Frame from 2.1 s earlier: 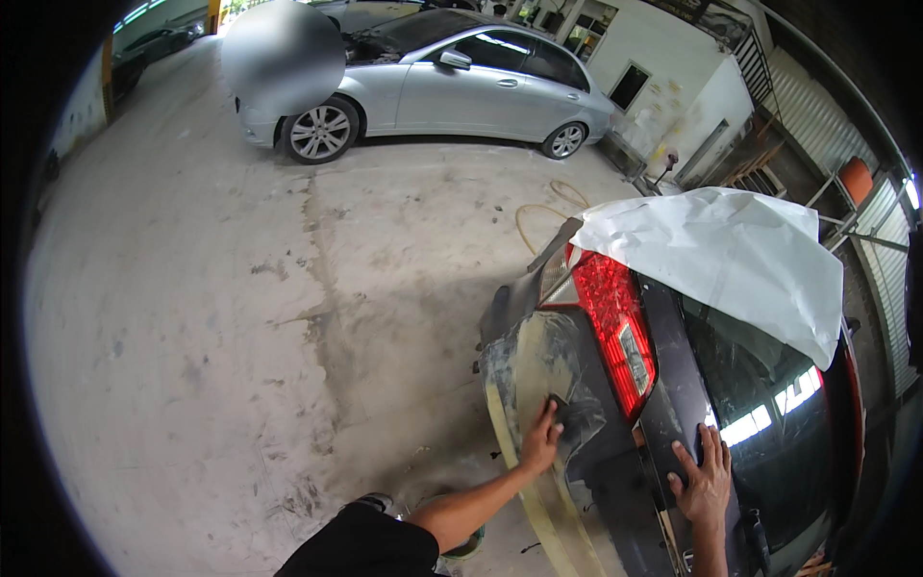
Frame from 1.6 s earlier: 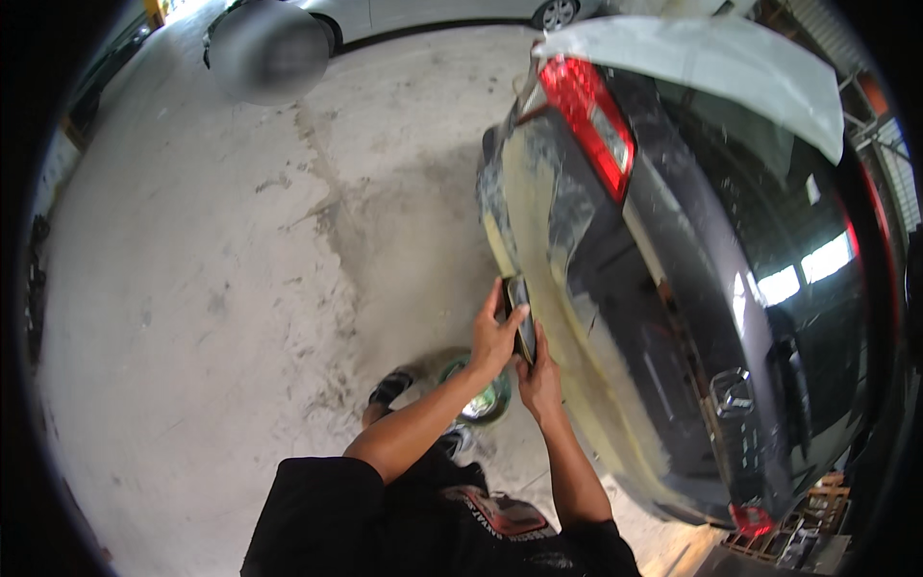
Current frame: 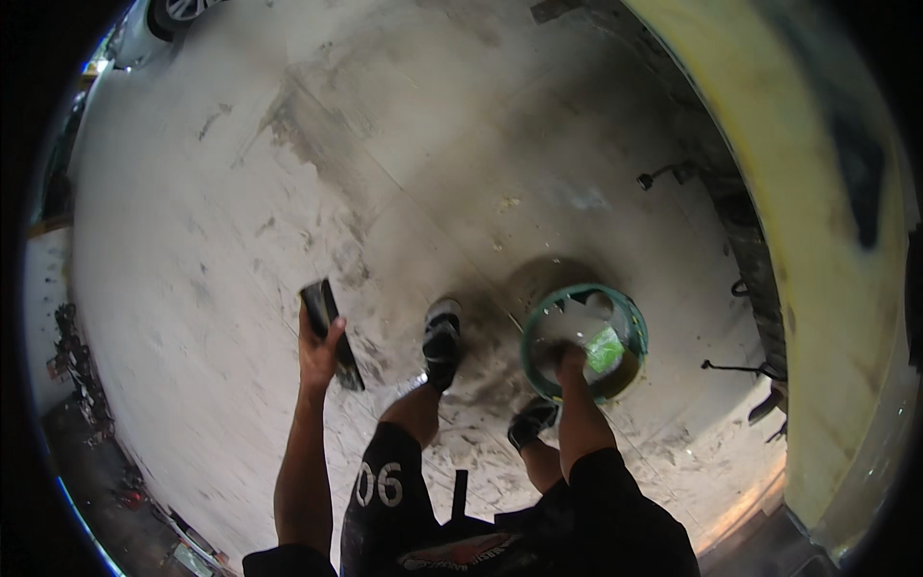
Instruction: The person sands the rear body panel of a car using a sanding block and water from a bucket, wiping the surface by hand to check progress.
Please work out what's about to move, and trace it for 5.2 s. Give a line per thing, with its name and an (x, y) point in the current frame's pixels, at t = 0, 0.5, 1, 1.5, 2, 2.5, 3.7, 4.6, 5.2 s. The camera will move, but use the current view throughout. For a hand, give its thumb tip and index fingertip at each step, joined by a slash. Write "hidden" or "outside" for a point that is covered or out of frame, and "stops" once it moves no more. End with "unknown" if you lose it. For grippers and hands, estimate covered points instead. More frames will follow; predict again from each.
dark sanding block: (330, 332) (296, 427) (281, 454) (295, 328) hidden hidden hidden hidden hidden
left hand: (330, 330)/(303, 306) (304, 415)/(263, 391) (287, 441)/(248, 417) (295, 329)/(261, 290) unknown

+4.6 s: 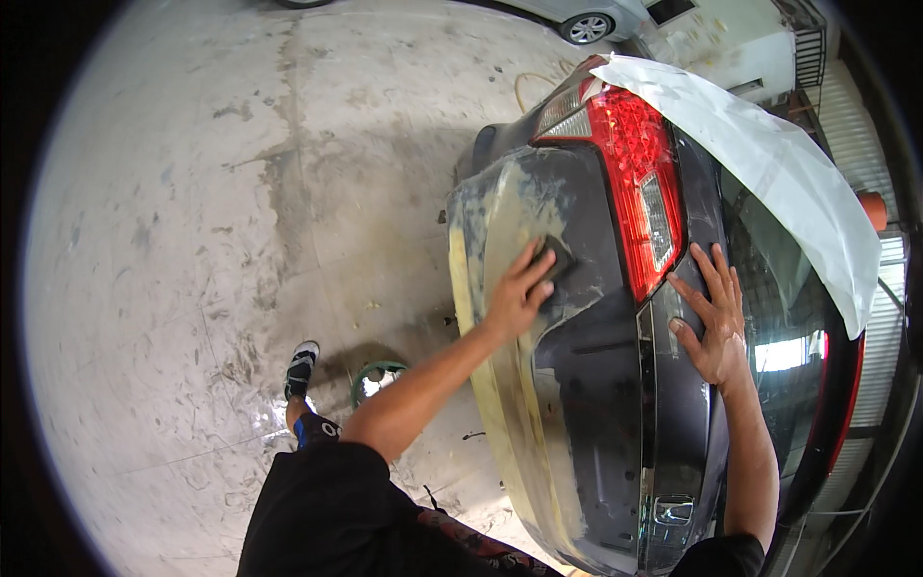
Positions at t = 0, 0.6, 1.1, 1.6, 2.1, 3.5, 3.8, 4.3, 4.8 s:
dark sanding block: (549, 263) (545, 207) (565, 207) (549, 183) (568, 218) (531, 186) (463, 213) (328, 301) (328, 299)
left hand: (548, 277)/(549, 246) (550, 220)/(545, 190) (561, 219)/(560, 186) (563, 202)/(559, 172) (568, 222)/(563, 193) (530, 191)/(522, 168) (472, 222)/(467, 200) (332, 300)/(326, 280) (329, 296)/(324, 277)
right hand: (679, 326)/(677, 279) (680, 329)/(677, 281) (681, 325)/(676, 278) (680, 327)/(676, 279) (684, 331)/(683, 286) (683, 328)/(677, 292) (605, 314)/(615, 262) (536, 246)/(541, 200) (529, 269)/(533, 223)

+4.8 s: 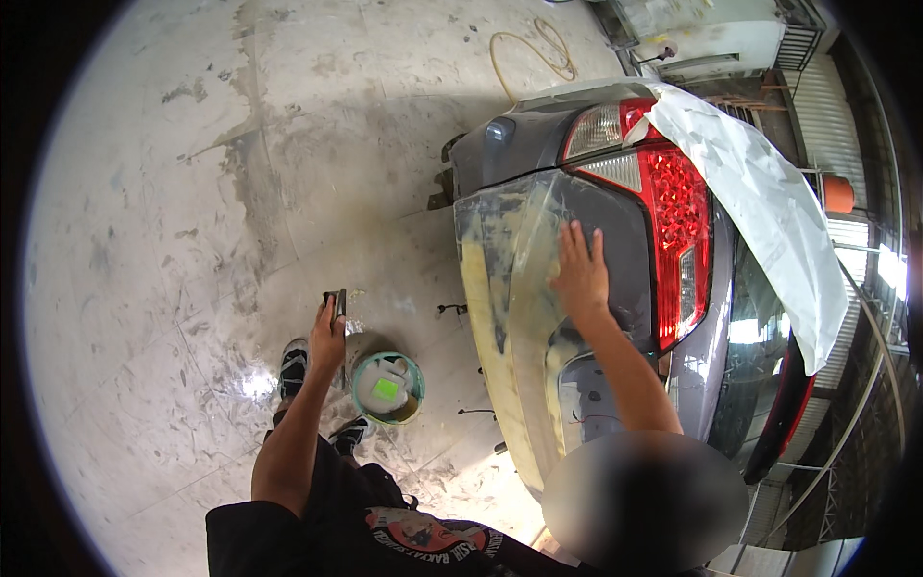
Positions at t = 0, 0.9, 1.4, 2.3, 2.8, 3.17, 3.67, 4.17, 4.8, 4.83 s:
dark sanding block: (340, 320) (320, 328) (317, 329) (419, 312) (585, 240) (573, 228) (558, 225) (536, 191) (544, 192) (548, 198)
left hand: (342, 318)/(331, 296) (321, 327)/(311, 306) (317, 327)/(306, 307) (426, 313)/(415, 288) (589, 248)/(578, 219) (581, 236)/(571, 209) (560, 222)/(548, 201) (546, 209)/(535, 186) (553, 205)/(541, 181) (555, 208)/(543, 185)
right hand: (549, 287)/(555, 244) (578, 258)/(597, 214) unknown

